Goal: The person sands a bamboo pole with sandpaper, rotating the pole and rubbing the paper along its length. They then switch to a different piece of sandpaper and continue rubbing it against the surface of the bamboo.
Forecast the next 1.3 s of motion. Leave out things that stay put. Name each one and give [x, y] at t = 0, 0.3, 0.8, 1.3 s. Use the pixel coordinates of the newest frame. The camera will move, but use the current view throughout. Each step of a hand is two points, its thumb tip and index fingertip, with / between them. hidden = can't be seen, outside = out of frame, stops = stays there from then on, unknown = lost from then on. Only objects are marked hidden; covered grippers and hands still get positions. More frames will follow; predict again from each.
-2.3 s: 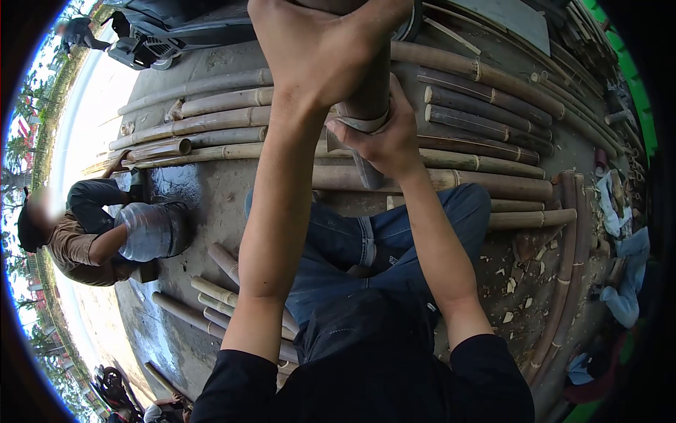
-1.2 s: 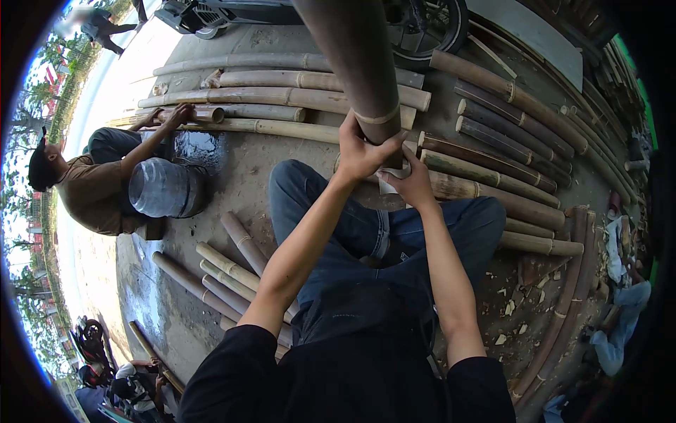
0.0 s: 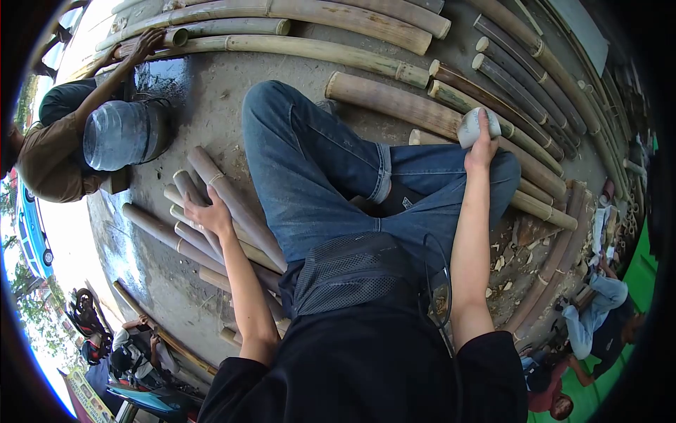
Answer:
thick green-brown bamboo pole: [454, 125] [456, 124] [478, 129] [526, 105]
gray-green sandpaper sheet: [476, 127] [470, 126] [467, 128] [527, 164]
left hand: [208, 188]/[184, 193] [362, 79]/[330, 63] [334, 69]/[314, 59] outside
right hand: [481, 112]/[479, 110] [473, 111]/[474, 109] [470, 112]/[475, 108] [538, 162]/[517, 130]

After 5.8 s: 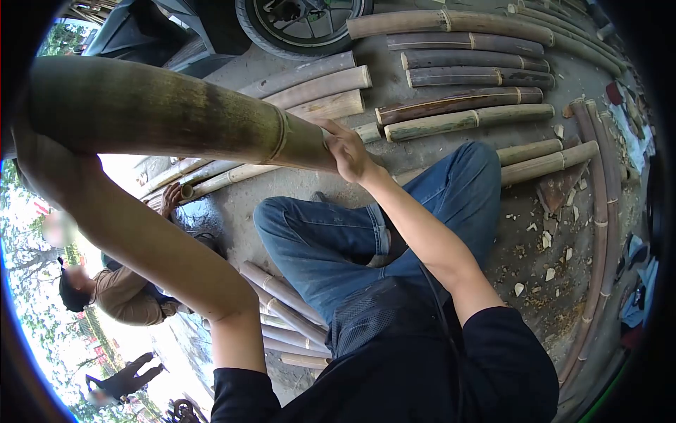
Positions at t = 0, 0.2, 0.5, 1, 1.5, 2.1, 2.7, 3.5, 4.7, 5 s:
thick green-brown bamboo pole: [277, 137] [279, 135] [270, 135] [271, 127] [261, 122] [253, 135] [238, 145] [224, 182] stops
gray-green sandpaper sheet: [327, 141] [302, 129] [288, 128] [177, 96] [281, 117] [366, 161] [348, 157] [312, 164] [350, 162] [347, 160]
right hand: [327, 139]/[309, 122] [294, 121]/[277, 110] [283, 136]/[278, 108] [166, 121]/[186, 58] [276, 119]/[273, 94] [364, 151]/[358, 146] [350, 150]/[339, 140] [310, 166]/[300, 150] [350, 153]/[341, 151] [351, 160]/[344, 148]

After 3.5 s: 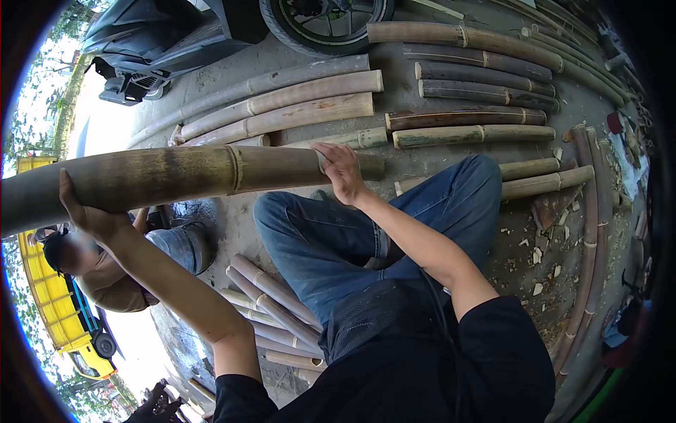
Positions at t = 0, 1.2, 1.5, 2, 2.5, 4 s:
thick green-brown bamboo pole: [233, 169] [240, 167] [237, 165] [232, 167] [229, 163] [271, 126]
gray-green sandpaper sheet: [324, 161] [357, 163] [355, 161] [362, 163] [358, 165] [293, 129]
left hand: [63, 176]/[73, 166] [57, 175]/[70, 148] [59, 173]/[72, 152] [62, 175]/[75, 155] [67, 171]/[81, 148] [81, 48]/[78, 57]
right hand: [324, 162]/[314, 146] [358, 154]/[348, 151] [360, 161]/[354, 148] [359, 160]/[357, 149] [358, 163]/[357, 153] [286, 141]/[291, 104]

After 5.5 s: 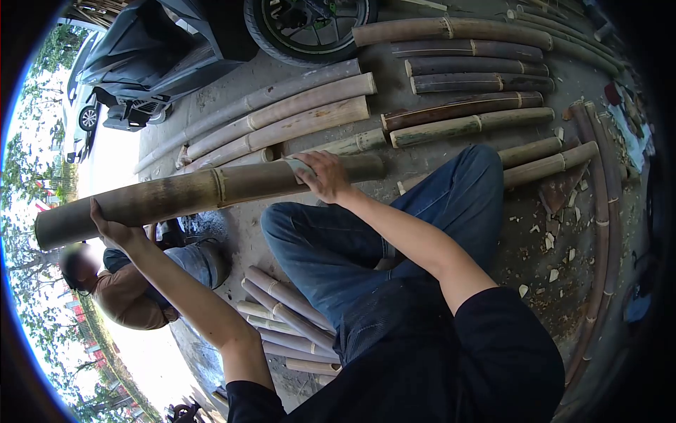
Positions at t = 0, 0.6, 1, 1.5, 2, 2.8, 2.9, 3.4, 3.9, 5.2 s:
thick green-brown bamboo pole: [219, 187] [222, 183] [229, 177] [235, 170] [242, 163] [240, 131] [257, 137] [280, 141] [275, 137] [247, 162]
gray-green sandpaper sheet: [301, 168] [350, 166] [327, 162] [283, 160] [272, 161] [263, 116] [284, 127] [305, 141] [327, 146] [151, 168]
left hand: [93, 201]/[103, 191] [87, 227]/[96, 187] [80, 185]/[87, 177] [74, 172]/[80, 167] [71, 158]/[75, 154] [66, 41]/[76, 61] [58, 77]/[73, 72] [57, 103]/[68, 74] [69, 85]/[78, 75] [64, 180]/[77, 156]
right hand: [296, 172]/[296, 155] [347, 169]/[351, 153] [327, 158]/[326, 150] [280, 161]/[277, 141] [270, 173]/[262, 137] [262, 133]/[258, 93] [284, 140]/[276, 104] [304, 150]/[296, 115] [321, 164]/[317, 121] [144, 192]/[145, 137]

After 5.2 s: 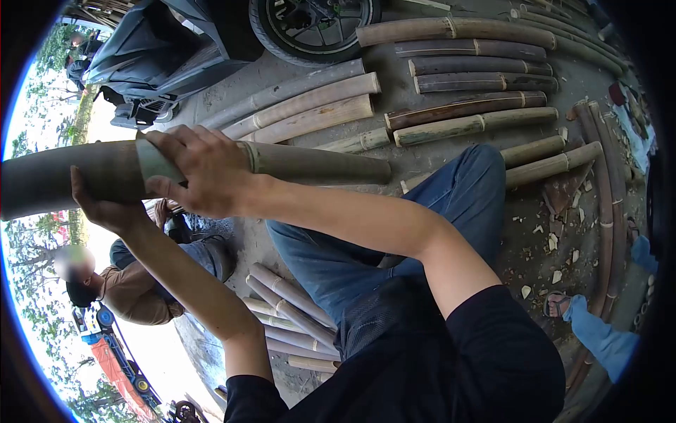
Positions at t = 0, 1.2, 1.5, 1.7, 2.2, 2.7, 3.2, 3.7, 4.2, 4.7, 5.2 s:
thick green-brown bamboo pole: [251, 160] [266, 168] [262, 163] [264, 158] [270, 155] [278, 158] [250, 164] [230, 179] [234, 183] [261, 174] [239, 159]
gray-green sandpaper sheet: [158, 164] [338, 157] [344, 156] [241, 152] [256, 150] [311, 149] [365, 164] [311, 165] [310, 174] [203, 184] [191, 166]
left hand: [74, 175]/[86, 152] [95, 203]/[99, 155] [85, 168]/[98, 151] [82, 162]/[96, 142] [84, 155]/[101, 136] [78, 173]/[97, 132] [85, 186]/[96, 147] [95, 203]/[104, 175] [95, 219]/[102, 185] [92, 205]/[101, 175] [87, 177]/[97, 147]
right hand: [151, 186]/[152, 135] [337, 169]/[332, 147] [344, 165]/[338, 144] [230, 173]/[222, 123] [243, 173]/[246, 122] [307, 159]/[296, 132] [362, 174]/[358, 150] [308, 176]/[299, 148] [309, 193]/[307, 159] [203, 207]/[193, 163] [203, 196]/[182, 149]

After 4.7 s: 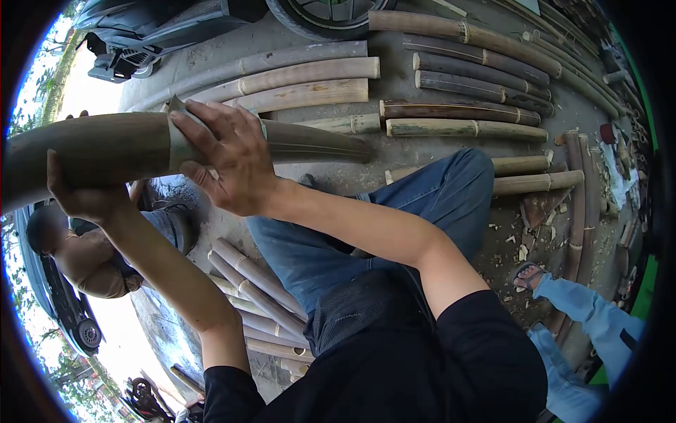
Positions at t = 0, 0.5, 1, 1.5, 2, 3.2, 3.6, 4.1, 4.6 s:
thick green-brown bamboo pole: [254, 141] [236, 118] [234, 157] [220, 155] [225, 163] [225, 160] [233, 135] [258, 128] [245, 145]
gray-green sandpaper sheet: [187, 143] [179, 116] [334, 149] [350, 158] [246, 151] [359, 168] [262, 117] [255, 112] [339, 149]
left hand: [50, 160]/[66, 122] [48, 121]/[68, 84] [49, 190]/[60, 109] [61, 165]/[76, 139] [58, 182]/[71, 137] [61, 184]/[69, 130] [57, 124]/[79, 91] [69, 80]/[71, 79] [54, 150]/[76, 99]
right hand: [183, 172]/[180, 115] [188, 158]/[173, 92] [333, 152]/[323, 135] [347, 177]/[346, 139] [215, 214]/[205, 132] [347, 156]/[343, 144] [222, 159]/[220, 108] [210, 159]/[201, 111] [330, 145]/[316, 130]

